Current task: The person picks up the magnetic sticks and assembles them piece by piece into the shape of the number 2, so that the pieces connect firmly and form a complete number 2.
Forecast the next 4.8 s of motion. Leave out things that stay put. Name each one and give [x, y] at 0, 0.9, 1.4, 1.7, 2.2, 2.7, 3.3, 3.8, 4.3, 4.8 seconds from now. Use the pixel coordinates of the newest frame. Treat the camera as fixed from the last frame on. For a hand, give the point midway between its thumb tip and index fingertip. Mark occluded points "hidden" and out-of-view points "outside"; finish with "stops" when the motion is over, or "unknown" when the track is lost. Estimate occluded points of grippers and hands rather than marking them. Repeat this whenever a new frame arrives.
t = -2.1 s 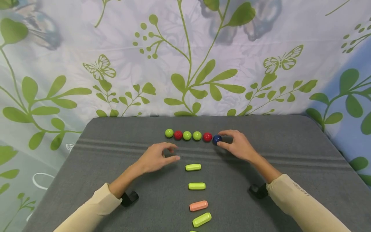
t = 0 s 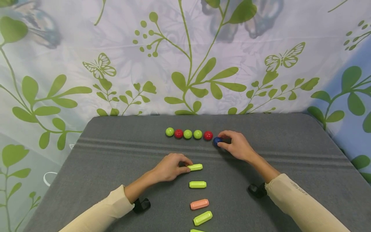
blue magnetic ball: [217, 141] [212, 156] stops
lime green magnetic stick: [195, 168] [194, 167] [194, 168] [197, 163] [199, 157] stops
left hand: [194, 169] [194, 168] [193, 169] [196, 164] [199, 158] [200, 158] [199, 157] [197, 157] [187, 142] [171, 127]
right hand: [221, 141] [215, 157] stops

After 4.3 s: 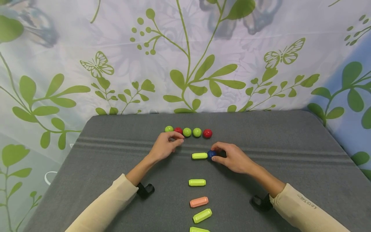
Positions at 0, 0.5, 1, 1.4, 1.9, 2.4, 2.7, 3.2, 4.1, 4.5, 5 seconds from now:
green magnetic ball: [169, 130] [169, 130] [169, 130] [169, 130] [168, 132] [171, 139] [179, 152] [184, 156] [187, 156] stops
left hand: [186, 140] [170, 126] [171, 129] [171, 129] [170, 131] [173, 140] [182, 152] [187, 157] [190, 157] stops

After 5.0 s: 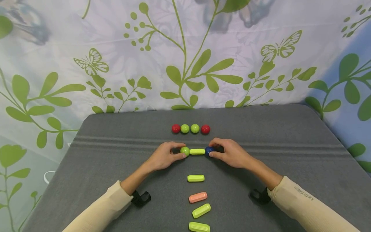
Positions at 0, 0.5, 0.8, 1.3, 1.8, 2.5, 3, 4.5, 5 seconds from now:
lime green magnetic stick: [196, 178] [196, 178] [196, 178] [196, 178] [196, 178] [204, 178] [210, 176] [214, 164] [213, 164]
right hand: [212, 152] [211, 152] [211, 152] [209, 161] [199, 178] [207, 178] [209, 178] [217, 162] [214, 162]

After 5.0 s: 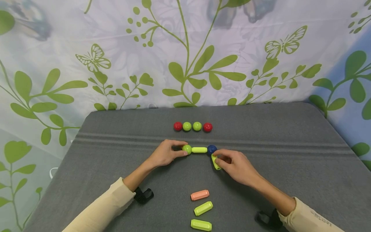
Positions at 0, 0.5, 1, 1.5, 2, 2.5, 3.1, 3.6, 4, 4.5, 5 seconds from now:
red magnetic ball: [208, 128] [208, 128] [208, 128] [208, 128] [208, 128] [208, 128] [207, 128] [208, 127] [210, 128] [216, 139] [219, 157]
right hand: [216, 159] [214, 163] [215, 162] [216, 162] [216, 158] [214, 132] [209, 127] [210, 127] [211, 128] [218, 140] [221, 159]

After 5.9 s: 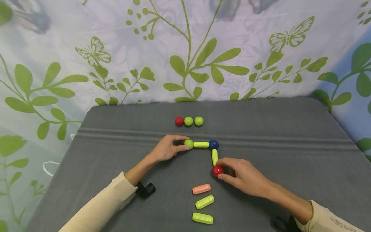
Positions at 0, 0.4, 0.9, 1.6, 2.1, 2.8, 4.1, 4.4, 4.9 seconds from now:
left hand: [192, 144] [192, 144] [192, 144] [191, 144] [191, 144] [191, 144] [191, 144] [189, 144] [203, 183]
right hand: [218, 173] [218, 173] [218, 167] [211, 161] [211, 162] [212, 161] [218, 173] stops

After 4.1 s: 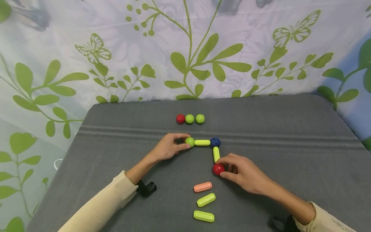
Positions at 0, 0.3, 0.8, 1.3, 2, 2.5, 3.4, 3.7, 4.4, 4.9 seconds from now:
salmon orange magnetic stick: [203, 187] [203, 187] [203, 187] [204, 187] [202, 178] [204, 170] stops
left hand: [193, 142] [190, 142] [205, 181] [205, 191] [204, 181] [206, 173] [205, 170] [205, 170] [204, 169] [192, 143]

